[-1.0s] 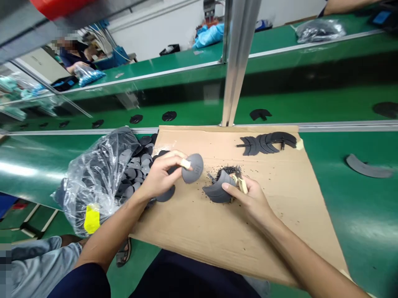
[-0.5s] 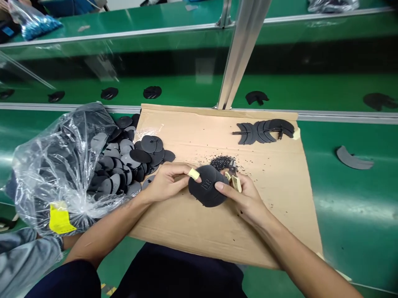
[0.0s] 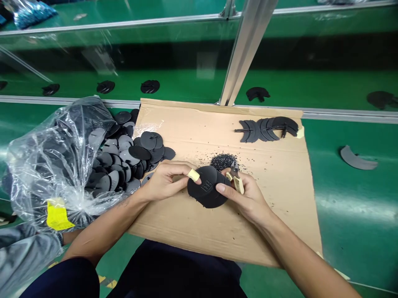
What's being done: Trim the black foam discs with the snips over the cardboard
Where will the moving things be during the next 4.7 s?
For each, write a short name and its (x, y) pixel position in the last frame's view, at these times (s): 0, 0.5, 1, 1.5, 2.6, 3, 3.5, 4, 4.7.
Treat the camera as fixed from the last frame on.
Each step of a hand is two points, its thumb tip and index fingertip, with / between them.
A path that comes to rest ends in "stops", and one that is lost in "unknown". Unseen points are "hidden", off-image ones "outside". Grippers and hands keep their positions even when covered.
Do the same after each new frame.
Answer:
stack of black foam discs: (208, 189) (208, 196) (208, 188) (203, 189) (197, 184) (199, 187) (198, 185) (196, 180) (200, 182)
snips with yellow handles: (236, 181) (230, 180) (236, 186) (228, 199) (220, 184) (219, 186) (220, 183) (224, 182) (223, 197)
left hand: (195, 175)/(201, 184) (196, 184)/(202, 195) (210, 183)/(208, 178) (205, 191)/(213, 180) (207, 189)/(208, 179) (209, 194)/(210, 183) (208, 191)/(210, 180) (207, 184)/(206, 174) (204, 184)/(206, 177)
right hand: (216, 183)/(218, 183) (210, 188)/(220, 188) (213, 180)/(220, 186) (218, 189)/(210, 188) (220, 179)/(214, 176) (219, 179)/(216, 177) (228, 178)/(221, 179) (221, 180)/(216, 174) (216, 185)/(213, 183)

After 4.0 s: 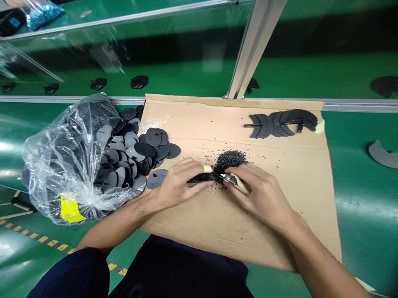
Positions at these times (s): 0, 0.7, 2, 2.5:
stack of black foam discs: (203, 178) (206, 180) (212, 195) (210, 190)
snips with yellow handles: (233, 180) (232, 197) (228, 188) (227, 184)
left hand: (214, 183)/(213, 172) (211, 183)/(213, 175) (212, 194)/(212, 184) (218, 196)/(221, 185)
right hand: (229, 179)/(224, 173) (223, 184)/(221, 181) (227, 176)/(226, 176) (234, 175)/(229, 178)

